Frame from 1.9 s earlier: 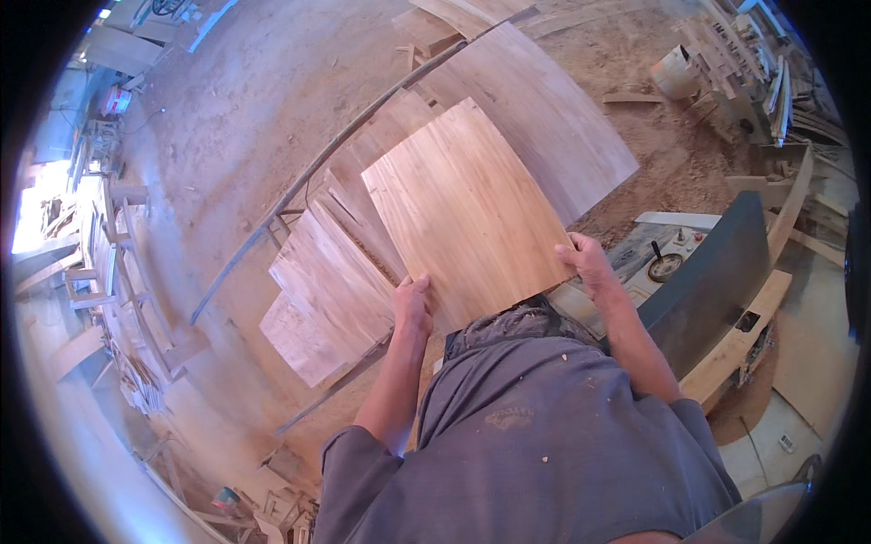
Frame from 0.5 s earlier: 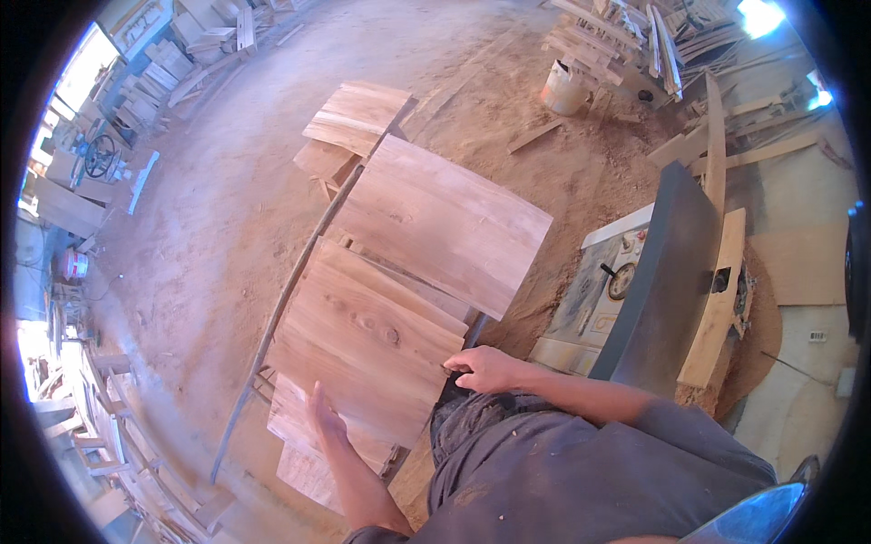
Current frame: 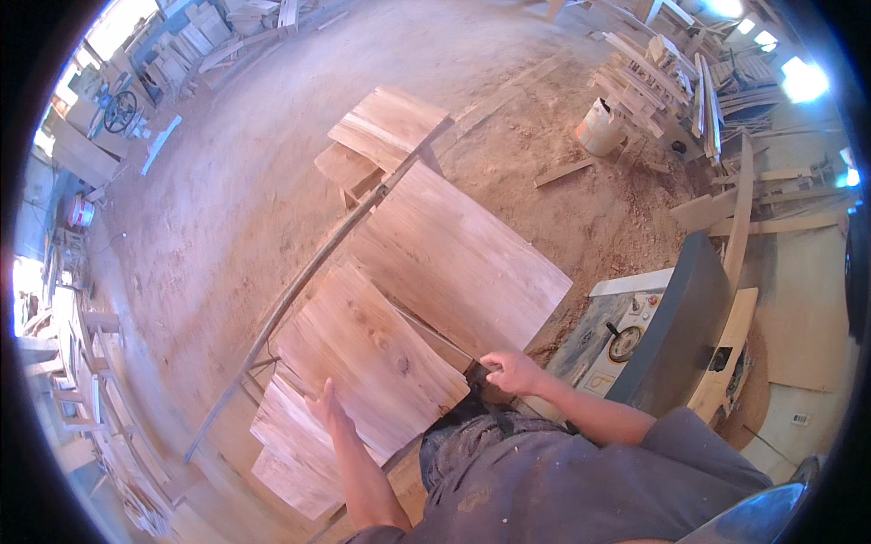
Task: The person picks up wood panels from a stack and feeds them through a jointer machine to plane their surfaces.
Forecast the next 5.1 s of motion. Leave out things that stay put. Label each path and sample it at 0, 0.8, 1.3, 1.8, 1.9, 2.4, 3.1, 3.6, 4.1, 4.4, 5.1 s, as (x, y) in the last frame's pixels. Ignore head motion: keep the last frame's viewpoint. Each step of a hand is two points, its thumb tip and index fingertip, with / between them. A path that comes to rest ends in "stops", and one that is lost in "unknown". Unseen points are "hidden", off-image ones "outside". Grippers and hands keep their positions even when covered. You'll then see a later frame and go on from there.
wood panel with a row of large knots: (367, 356) (375, 393) stops
left hand: (333, 383)/(310, 388) (416, 513)/(414, 523) outside outside outside outside outside outside (480, 536)/(476, 538) (493, 538)/(490, 538) (477, 526)/(473, 528)
right hand: (488, 378)/(483, 361) (394, 330)/(371, 322) (380, 344)/(353, 338) (379, 348)/(355, 344) (379, 348)/(355, 343) (383, 343)/(360, 340) (383, 342)/(362, 336) (384, 343)/(363, 337) (383, 342)/(358, 340) (405, 364)/(376, 355) (393, 356)/(366, 345)

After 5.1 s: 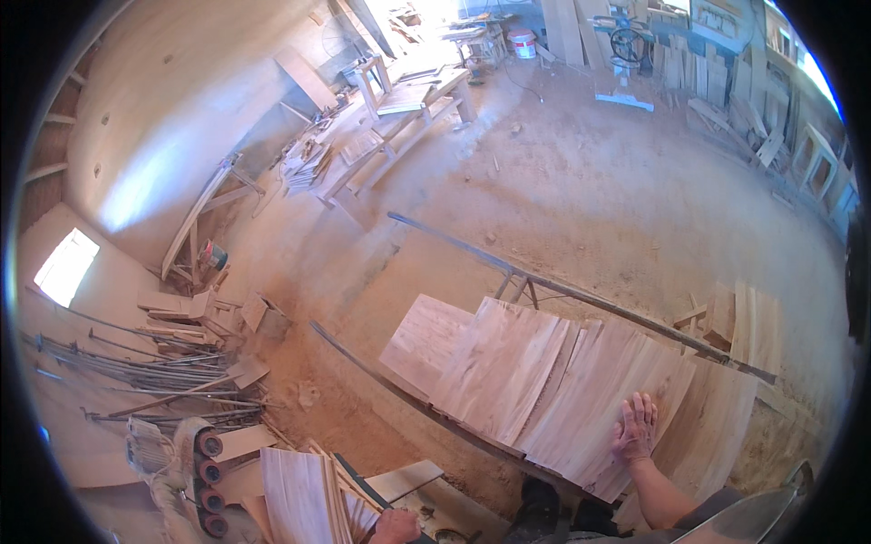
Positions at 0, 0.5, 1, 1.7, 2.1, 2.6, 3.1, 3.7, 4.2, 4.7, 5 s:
wood panel with a row of large knots: (606, 408) (606, 408) (606, 408) (606, 408) (606, 408) (606, 408) (614, 410) (620, 417) (691, 460) outside outside
left hand: (416, 527)/(411, 523) (423, 517)/(419, 514) outside outside outside (447, 527)/(457, 524) (528, 402)/(527, 401) (571, 394)/(573, 400) (674, 432)/(669, 434) outside outside
right hand: (620, 429)/(627, 403) (624, 421)/(630, 396) (625, 498)/(633, 472) (616, 528)/(619, 513) (609, 524)/(610, 510) (599, 502)/(601, 497) (610, 495)/(608, 498) (622, 509)/(623, 509) outside outside outside

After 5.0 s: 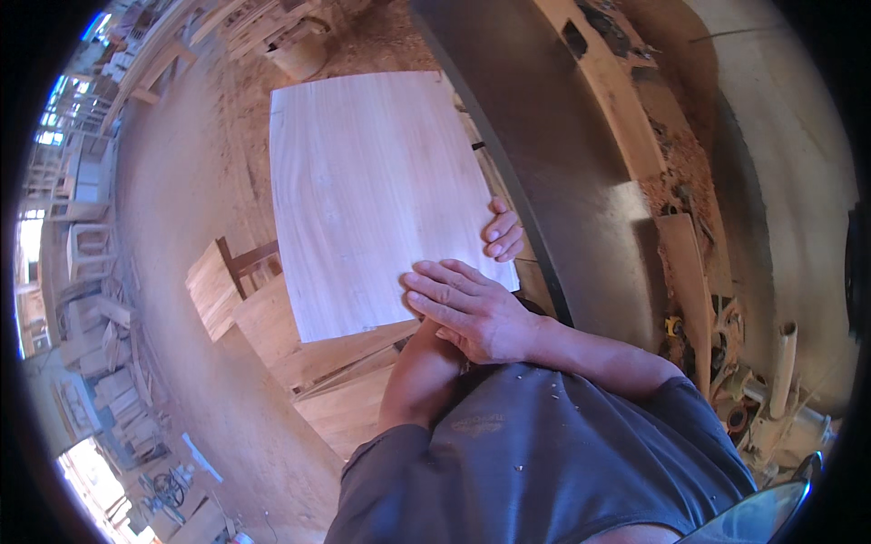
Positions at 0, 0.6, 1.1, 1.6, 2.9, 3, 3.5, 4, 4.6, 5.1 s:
wood panel with a row of large knots: (384, 201) (446, 225) (380, 305) (371, 394) (362, 442) (376, 484) (383, 487) (378, 480) (382, 470) (377, 479)
streaked wood panel with small dark knots: hidden (380, 401) (380, 401) hidden (364, 419) (364, 459) (362, 462) (361, 458) (373, 465) (369, 473)
pale wood panel with brown grain: (425, 473) (425, 473) (425, 473) (425, 473) (425, 473) (425, 473) (438, 443) (427, 506) (387, 513) (390, 520)
left hand: (485, 207)/(502, 207) (404, 286)/(430, 293) (392, 371)/(410, 362) (418, 427)/(424, 441) (412, 423)/(414, 401) (422, 420)/(424, 411) (462, 464)/(468, 459) (448, 505)/(441, 499) (394, 496)/(394, 485) (394, 498)/(393, 489)
right hand: (447, 330)/(414, 294) (545, 212)/(524, 206) (427, 274)/(431, 265) (389, 358)/(368, 343) (386, 453)/(353, 438) (404, 461)/(371, 454) (416, 466)/(378, 461) (409, 465)/(374, 453) (418, 490)/(369, 473) (427, 487)/(369, 494)

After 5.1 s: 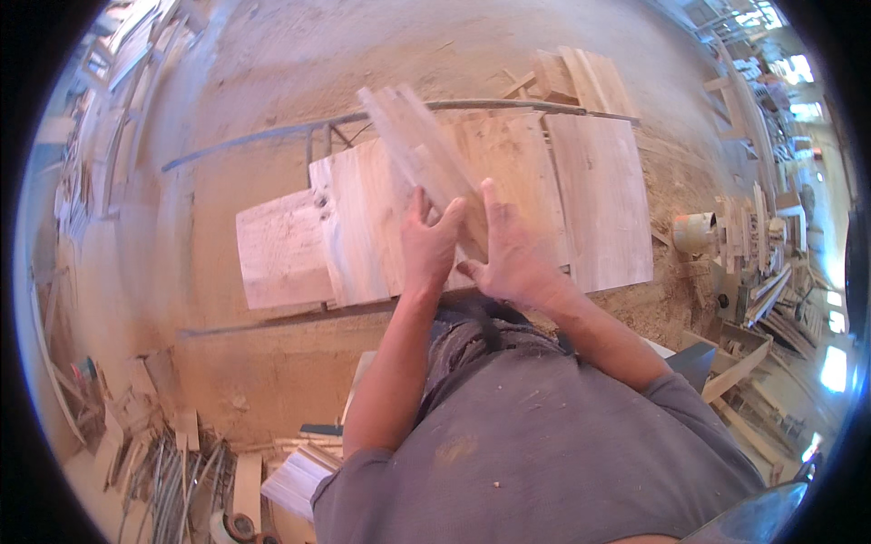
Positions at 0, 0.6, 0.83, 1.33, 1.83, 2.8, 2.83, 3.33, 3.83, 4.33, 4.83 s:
wood panel with a row of large knots: (438, 170) (445, 180) (498, 210) (511, 236) (505, 238) (378, 159) (369, 164) (337, 199) (353, 198) (357, 219) (341, 227)
streaked wood panel with small dark knots: (456, 166) (463, 168) (517, 197) (532, 224) (523, 228) (385, 155) (376, 159) (360, 193) (373, 196) (369, 207) (361, 217)
pale wood panel with brown grain: (411, 170) (414, 183) (461, 220) (475, 240) (478, 233) (364, 164) (355, 169) (320, 200) (334, 199) (341, 223) (326, 230)
wood panel with a dark knot at its edge: (361, 224) (361, 224) (361, 224) (376, 218) (371, 210) (323, 217) (323, 217) (294, 190) (317, 185) (338, 214) (325, 216)
left hand: (459, 203)/(428, 189) (441, 209)/(434, 199) (362, 255)/(351, 253) (347, 269)/(342, 272) (339, 278)/(338, 270) (326, 261)/(318, 253) (322, 259)/(317, 251) (355, 223)/(328, 218) (365, 216)/(326, 211) (360, 187)/(293, 178) (344, 195)/(281, 182)
right hand: (467, 263)/(498, 181) (486, 243)/(512, 169) (534, 286)/(571, 212) (544, 327)/(582, 256) (536, 322)/(572, 261) (394, 233)/(418, 183) (386, 241)/(410, 187) (361, 270)/(386, 200) (373, 262)/(395, 190) (364, 258)/(366, 216) (517, 269)/(518, 272)

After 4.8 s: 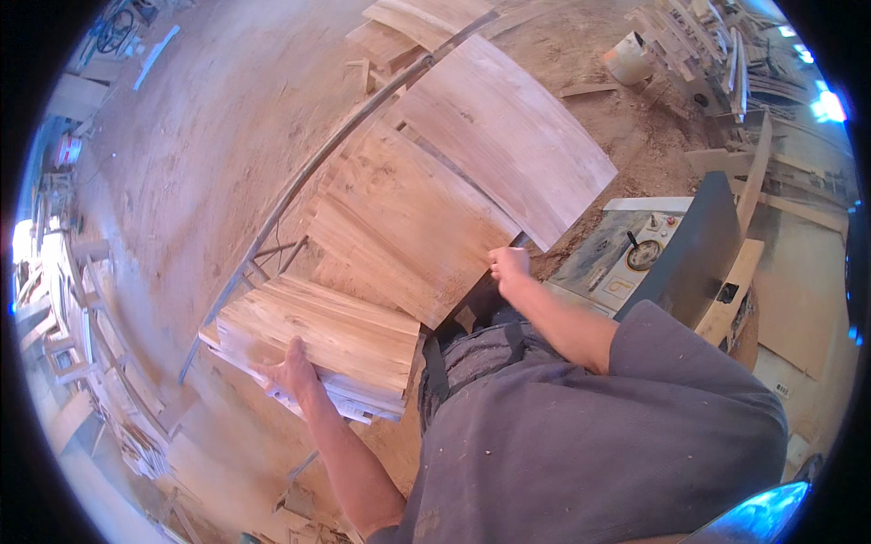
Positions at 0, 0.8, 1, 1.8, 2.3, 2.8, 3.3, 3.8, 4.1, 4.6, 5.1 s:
wood panel with a row of large knots: (313, 370) (316, 373) (313, 377) (327, 377) (327, 377) (409, 239) (429, 220) (431, 222) hidden hidden hidden
streaked wood panel with small dark knots: (324, 337) (325, 336) (324, 341) (339, 369) (339, 369) (417, 245) (434, 233) (429, 233) (447, 223) (628, 182) (706, 320)
pale wood panel with brown grain: (306, 381) (309, 384) (305, 389) (324, 382) (323, 381) (405, 239) (425, 217) (429, 219) hidden hidden hidden
wood panel with a dark knot at its edge: (293, 388) (294, 391) (292, 396) (320, 386) (320, 385) (402, 238) (422, 214) (427, 215) hidden hidden hidden
left hand: (297, 340)/(253, 362) (300, 345)/(259, 368) (299, 352)/(260, 372) (310, 416)/(309, 403) (308, 419)/(304, 400) (351, 245)/(341, 223) (369, 231)/(337, 229) (374, 246)/(336, 233) (392, 240)/(356, 222) (544, 167)/(541, 153) (672, 307)/(689, 304)
right hand: (486, 254)/(490, 255) (481, 221)/(483, 206) (383, 275)/(384, 260) (344, 349)/(345, 332) (355, 347)/(357, 323) (471, 277)/(476, 268) (485, 270)/(497, 266) (482, 270)/(481, 259) (507, 267)/(498, 245) (657, 255)/(658, 232) (715, 365)/(709, 335)

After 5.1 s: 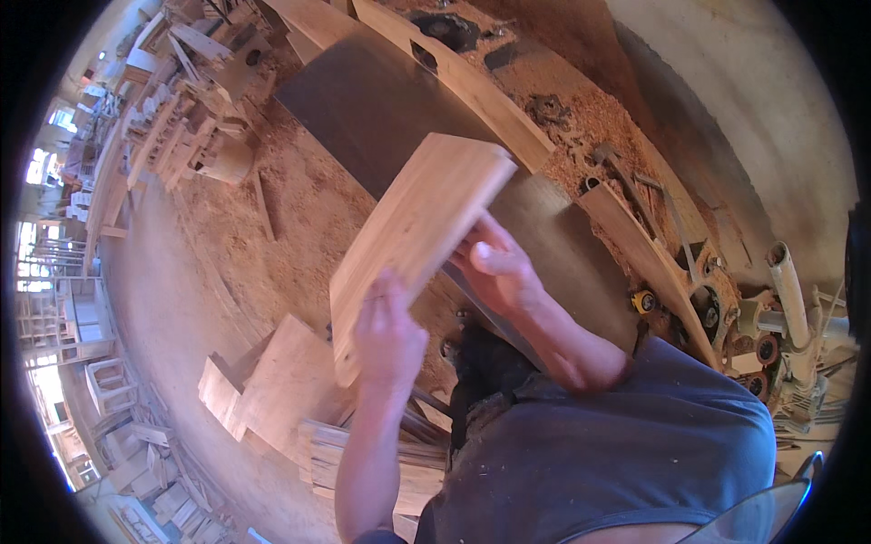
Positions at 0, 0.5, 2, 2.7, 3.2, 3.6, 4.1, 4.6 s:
streaked wood panel with small dark knots: (412, 245) (431, 204) (431, 188) (350, 171) (372, 182) (425, 194) (418, 192) (425, 177)
left hand: (402, 311)/(394, 284) (458, 276)/(460, 245) (377, 267)/(378, 272) (292, 258)/(289, 240) (295, 186)/(288, 173) (356, 203)/(345, 207) (347, 211)/(315, 204) (386, 218)/(371, 219)
right hand: (475, 241)/(443, 211) (511, 246)/(510, 247) (463, 230)/(462, 201) (391, 161)/(401, 111) (448, 129)/(453, 121) (486, 169)/(486, 175) (466, 219)/(475, 200) (464, 198)/(470, 165)

